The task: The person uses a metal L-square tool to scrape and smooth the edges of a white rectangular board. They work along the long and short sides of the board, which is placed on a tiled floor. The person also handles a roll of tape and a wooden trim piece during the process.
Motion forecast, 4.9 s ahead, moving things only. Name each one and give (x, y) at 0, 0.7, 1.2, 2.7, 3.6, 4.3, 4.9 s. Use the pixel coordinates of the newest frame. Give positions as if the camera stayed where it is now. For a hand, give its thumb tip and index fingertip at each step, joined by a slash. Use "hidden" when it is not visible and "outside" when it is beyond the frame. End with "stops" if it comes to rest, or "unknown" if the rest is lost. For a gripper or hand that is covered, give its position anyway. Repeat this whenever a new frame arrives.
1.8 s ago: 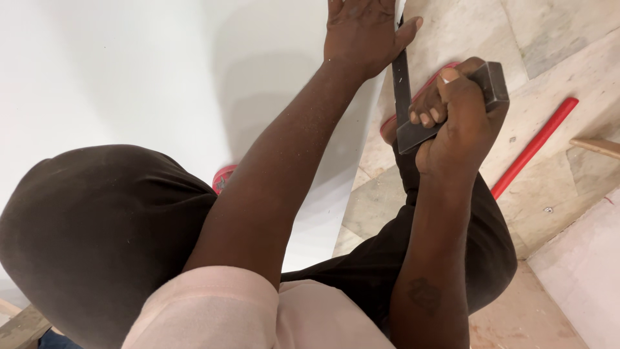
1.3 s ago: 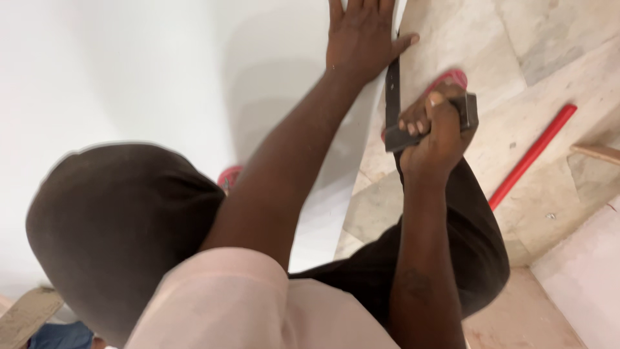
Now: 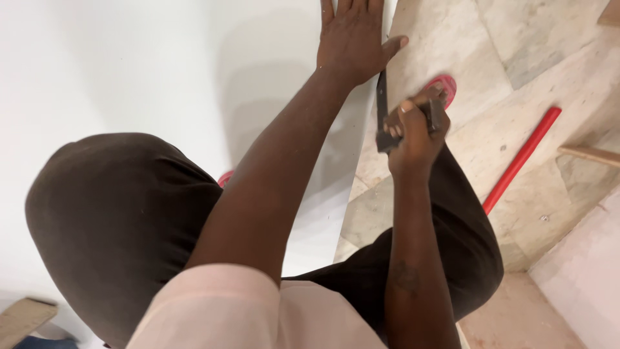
dark metal L-square: (384, 132) (376, 164) (378, 167) (372, 189) (366, 214) (361, 219) (357, 235)
right hand: (408, 101)/(410, 115) (400, 136)/(397, 145) (392, 147)/(391, 160) (375, 189)/(375, 198) (373, 206)/(372, 213) (365, 218)/(363, 225) (359, 239)/(359, 243)

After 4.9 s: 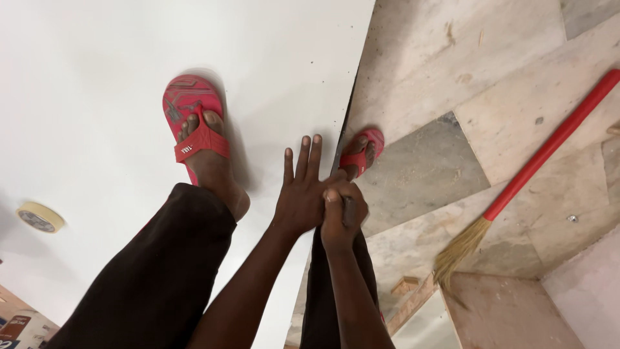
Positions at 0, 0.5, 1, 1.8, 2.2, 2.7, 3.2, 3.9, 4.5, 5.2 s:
dark metal L-square: (334, 186) (334, 190) (352, 241) (332, 209) (326, 220) (320, 235) (319, 233) (316, 247) (313, 246) (315, 255)
left hand: (340, 190)/(344, 166) (336, 192)/(331, 174) (360, 270)/(351, 227) (338, 226)/(327, 196) (333, 229)/(325, 208) (332, 243)/(323, 234) (327, 242)/(318, 236) (325, 256)/(316, 251) (322, 256)/(313, 250) (319, 261)/(313, 256)
right hand: (337, 191)/(335, 197) (333, 185)/(332, 191) (361, 261)/(360, 275) (342, 224)/(338, 237) (330, 228)/(327, 238) (333, 241)/(329, 250) (324, 248)/(322, 254) (324, 262)/(321, 268) (317, 258)/(317, 266) (313, 266)/(313, 269)

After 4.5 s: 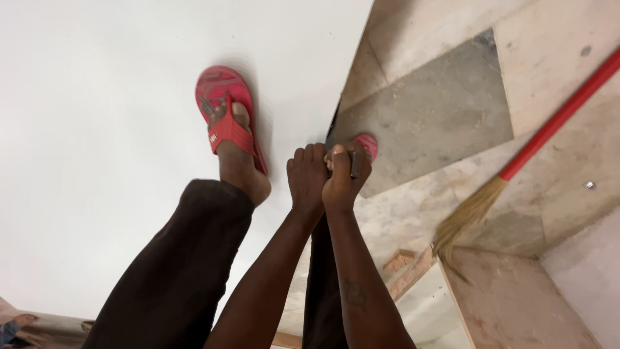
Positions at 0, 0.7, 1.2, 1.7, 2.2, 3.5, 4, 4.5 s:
dark metal L-square: (329, 150) (328, 170) (322, 184) (322, 193) (316, 212) (306, 224) (302, 226) (307, 236)
left hand: (337, 172)/(326, 163) (331, 184)/(323, 178) (327, 197)/(319, 188) (330, 211)/(322, 201) (321, 229)/(312, 223) (314, 232)/(305, 229) (313, 235)/(303, 233) (315, 243)/(306, 242)
right hand: (337, 158)/(335, 170) (327, 177)/(326, 182) (328, 192)/(325, 197) (330, 206)/(331, 210) (330, 229)/(323, 236) (312, 240)/(308, 246) (310, 239)/(308, 245) (309, 249)/(306, 253)

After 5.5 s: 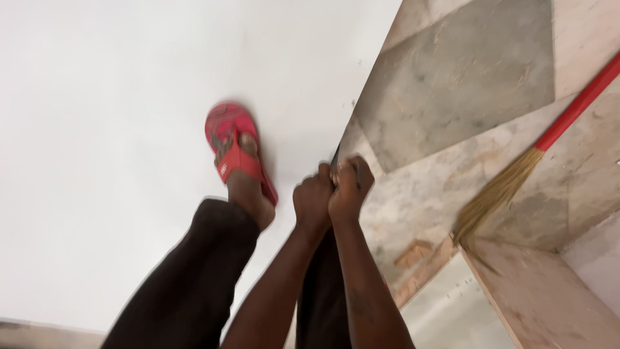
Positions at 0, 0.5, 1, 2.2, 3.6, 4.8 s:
dark metal L-square: (335, 167) (342, 164) (337, 167) (387, 239) (355, 203) (350, 190)
left hand: (342, 183)/(328, 175) (344, 174)/(333, 168) (342, 182)/(328, 172) (313, 173)/(314, 122) (372, 197)/(357, 206) (322, 196)/(329, 205)
right hand: (344, 165)/(342, 176) (352, 161)/(348, 171) (342, 164)/(341, 174) (399, 234)/(388, 240) (332, 222)/(336, 232) (340, 217)/(343, 226)

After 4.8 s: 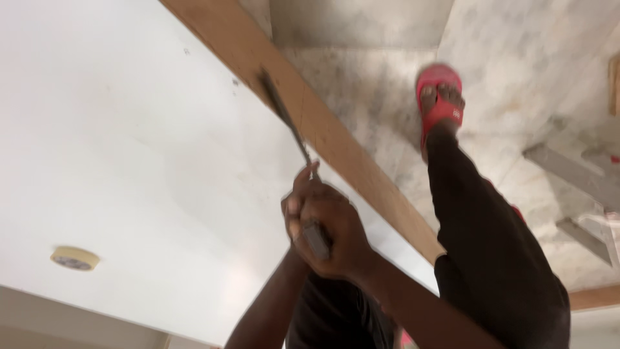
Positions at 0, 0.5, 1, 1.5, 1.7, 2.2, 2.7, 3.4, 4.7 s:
dark metal L-square: (310, 170) (325, 171) (317, 225) (310, 223) (316, 237) (318, 228) (333, 241) (348, 256) (386, 286)
left hand: (298, 198)/(326, 192) (300, 198)/(325, 171) (289, 161)/(260, 141) (290, 165)/(262, 145) (289, 163)/(260, 145) (285, 160)/(258, 141) (287, 160)/(257, 143) (293, 158)/(262, 145) (331, 193)/(305, 185)
right hand: (292, 226)/(309, 229) (304, 226)/(316, 229) (334, 207)/(345, 218) (308, 198)/(320, 211) (322, 223)/(336, 232) (324, 214)/(333, 222) (346, 237)/(352, 243) (367, 263)/(368, 263) (400, 283)/(400, 285)

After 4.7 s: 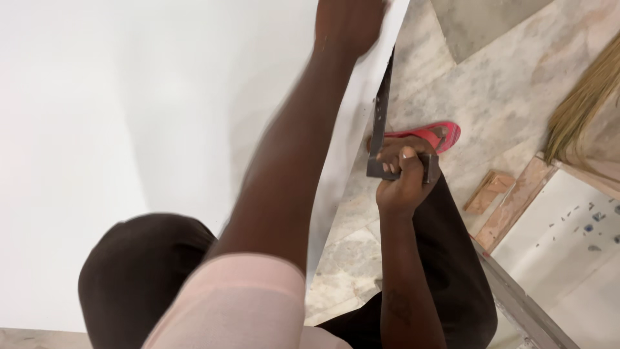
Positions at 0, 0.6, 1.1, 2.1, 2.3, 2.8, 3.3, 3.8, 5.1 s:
dark metal L-square: (376, 155) (360, 161) (358, 181) (354, 208) (347, 207) (384, 231) (400, 250) (382, 232) (350, 211)
left hand: (369, 41)/outside (348, 128)/(344, 92) (348, 128)/(343, 92) (346, 127)/(341, 92) (345, 127)/(340, 91) (345, 152)/(327, 118) (347, 156)/(329, 124) (342, 156)/(325, 122) (341, 154)/(326, 122)
right hand: (406, 150)/(399, 157) (385, 153)/(380, 161) (384, 180)/(380, 190) (371, 207)/(365, 211) (362, 198)/(358, 204) (412, 215)/(410, 208) (416, 248)/(408, 255) (396, 226)/(386, 236) (371, 202)/(367, 213)

